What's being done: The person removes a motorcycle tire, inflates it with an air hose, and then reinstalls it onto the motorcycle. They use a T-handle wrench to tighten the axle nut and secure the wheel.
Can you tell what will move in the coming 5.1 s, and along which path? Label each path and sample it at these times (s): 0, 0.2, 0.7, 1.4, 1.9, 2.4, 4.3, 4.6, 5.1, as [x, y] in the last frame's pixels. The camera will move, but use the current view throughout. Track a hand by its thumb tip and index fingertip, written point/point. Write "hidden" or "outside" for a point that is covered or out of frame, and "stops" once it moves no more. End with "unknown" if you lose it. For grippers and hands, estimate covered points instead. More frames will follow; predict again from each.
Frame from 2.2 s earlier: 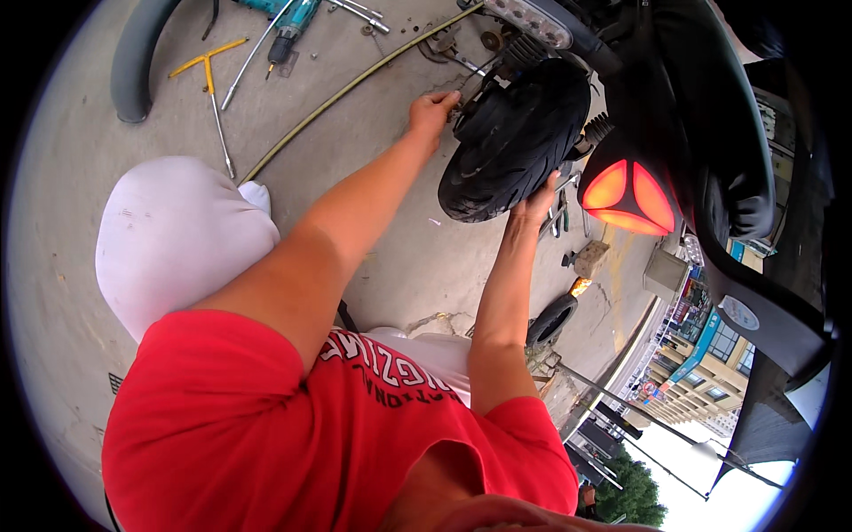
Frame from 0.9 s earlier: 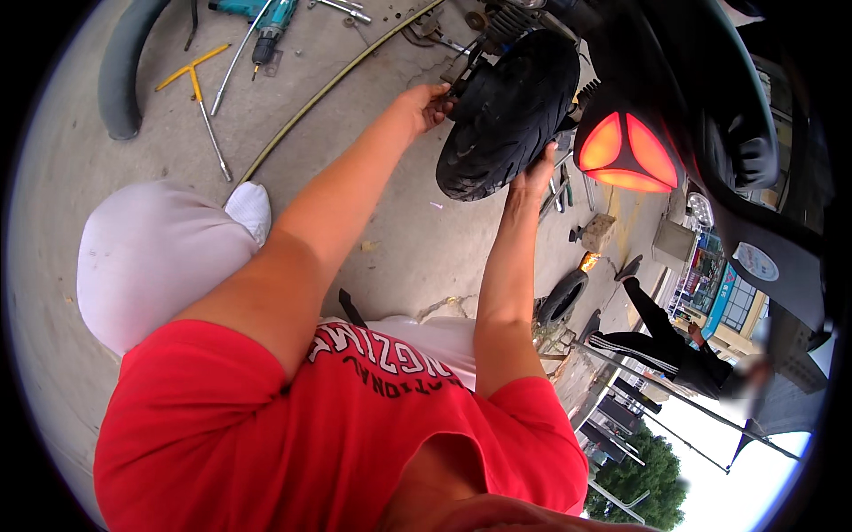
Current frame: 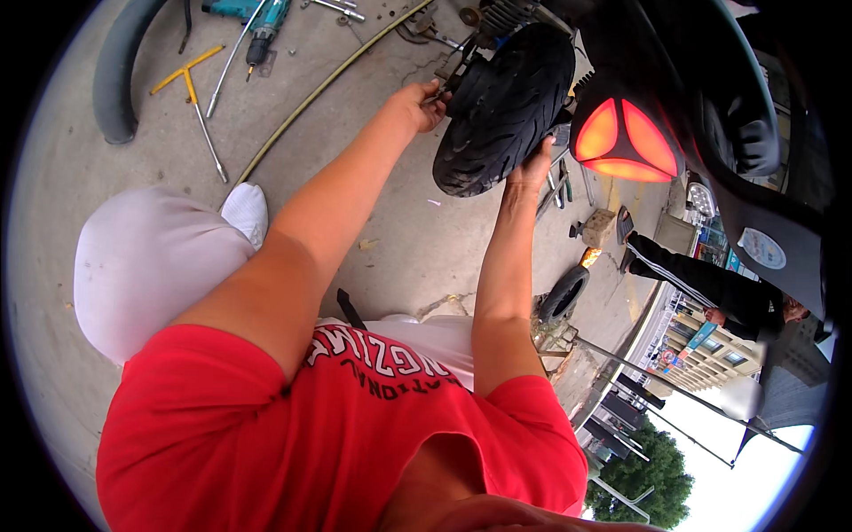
left hand: [436, 82]/[440, 85] [438, 81]/[442, 83] [438, 79]/[440, 80] [442, 66]/[440, 71] [443, 63]/[446, 67] [439, 63]/[443, 68] [447, 82]/[444, 80] [444, 78]/[442, 81] [441, 74]/[441, 80]

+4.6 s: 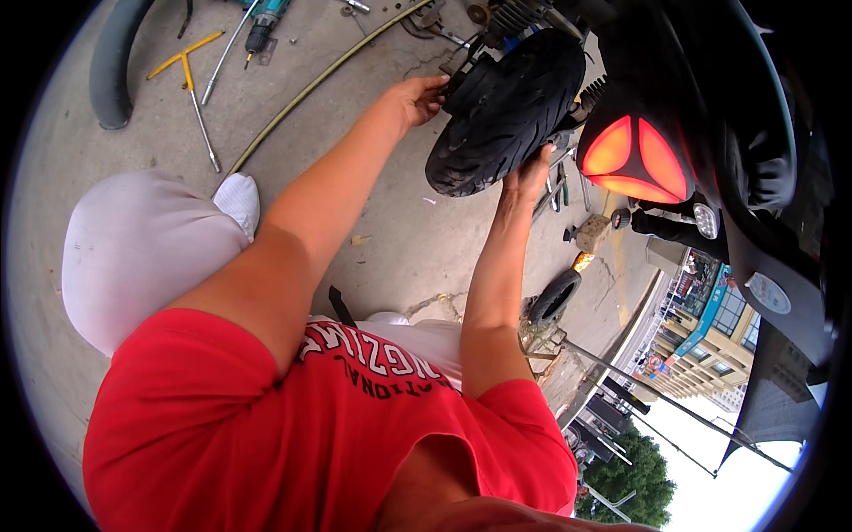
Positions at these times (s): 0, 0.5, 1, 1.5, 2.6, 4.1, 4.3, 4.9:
black motorcycle rear wheel: [506, 113] [507, 115] [505, 113] [507, 112] [466, 81] [495, 93] stops
left hand: [448, 76]/[445, 79] [445, 73]/[445, 79] [444, 69]/[442, 73] [448, 65]/[449, 68] [443, 58]/[450, 65] [506, 161]/[503, 120] [507, 161]/[504, 121] [510, 160]/[510, 123]

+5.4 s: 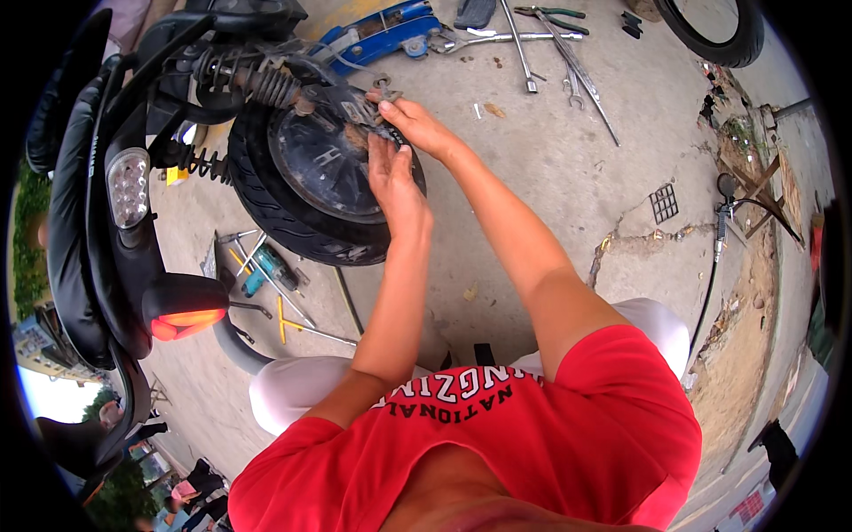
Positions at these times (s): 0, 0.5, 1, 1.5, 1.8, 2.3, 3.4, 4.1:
left hand: [403, 147]/[378, 130] [395, 144]/[373, 131] [375, 140]/[378, 130] [287, 160]/[279, 145] [293, 155]/[285, 142] [293, 158]/[287, 147] [294, 154]/[288, 150] [302, 147]/[294, 146]
right hand: [380, 102]/[369, 99] [375, 98]/[368, 100] [386, 80]/[385, 105] [361, 104]/[368, 112] [371, 112]/[364, 94] [376, 115]/[358, 93] [384, 112]/[358, 89] [390, 109]/[371, 84]

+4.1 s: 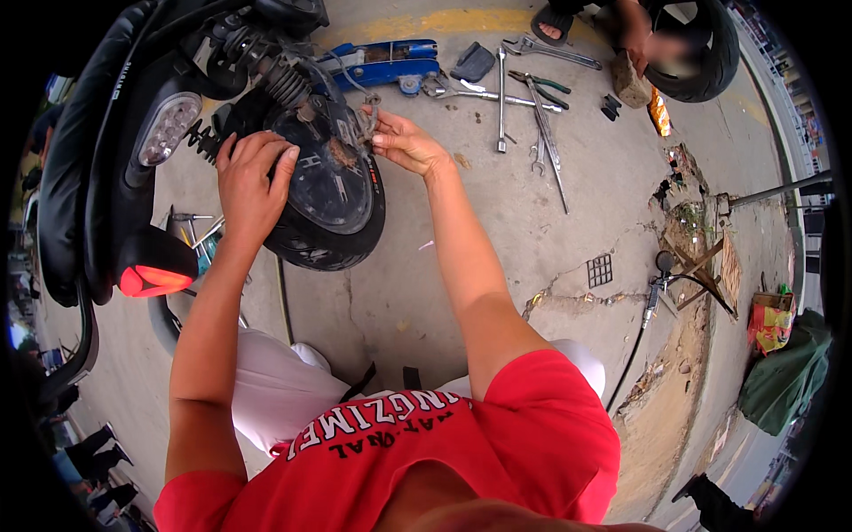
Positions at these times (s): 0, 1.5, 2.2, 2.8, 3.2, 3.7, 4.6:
small metal bolt: hidden hidden hidden [445, 110] [376, 113] [344, 113] [358, 113]
left hand: [294, 150]/[286, 147] [289, 152]/[281, 150] [263, 157]/[259, 146] [255, 163]/[253, 155] [252, 163]/[249, 156] [258, 161]/[256, 153] [285, 156]/[278, 147]
right hand: [374, 138]/[363, 109] [360, 146]/[355, 119] [399, 144]/[392, 138] [438, 115]/[443, 113] [387, 117]/[381, 110] [359, 118]/[354, 120] [365, 121]/[360, 112]

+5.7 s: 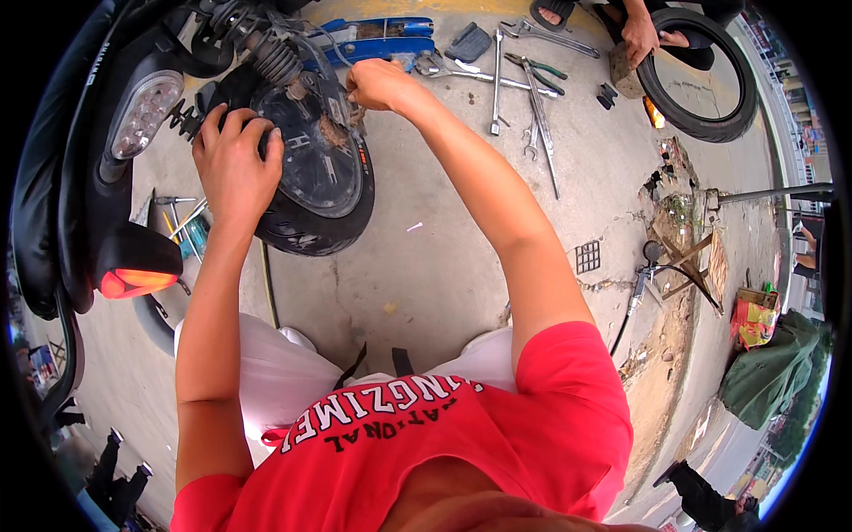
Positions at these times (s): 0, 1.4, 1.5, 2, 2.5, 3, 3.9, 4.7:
left hand: [272, 133]/[265, 126] [270, 132]/[263, 127] [270, 133]/[263, 128] [271, 134]/[264, 129] [266, 134]/[259, 127] [259, 137]/[253, 130] [260, 131]/[246, 100] [241, 335]/[241, 345]
right hand: [356, 98]/[355, 93] [346, 100]/[348, 91] [346, 99]/[349, 91] [349, 101]/[352, 91] [346, 101]/[350, 93] [395, 55]/[392, 63] [488, 174]/[500, 172] [499, 211]/[506, 197]

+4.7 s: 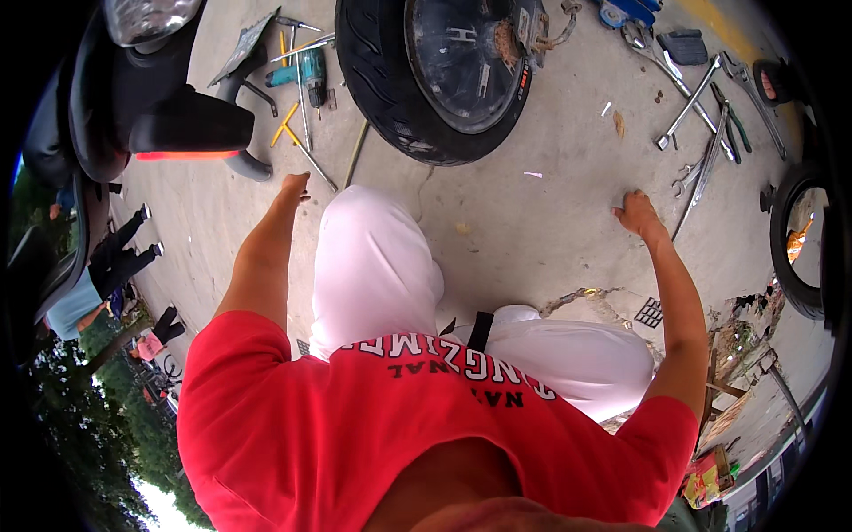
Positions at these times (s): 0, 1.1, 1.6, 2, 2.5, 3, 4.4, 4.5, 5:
yellow T-handle wrench: [293, 137] [281, 131] [402, 182] [452, 178] [477, 187] [553, 214] [685, 62] [686, 64] [679, 66]
left hand: [309, 173]/[305, 181] [281, 159]/[287, 167] [361, 184]/[356, 179] [412, 168]/[409, 162] [436, 174]/[444, 168] [500, 221]/[506, 212] [629, 44]/[642, 32] [629, 46]/[642, 34] [643, 56]/[653, 42]
right hand: [614, 211]/[629, 203] [614, 213]/[628, 203] [612, 207]/[623, 201] [625, 212]/[621, 198] [619, 176]/[634, 180] [591, 206]/[586, 224] [749, 121]/[740, 84] [750, 126]/[739, 86] [739, 123]/[740, 82]

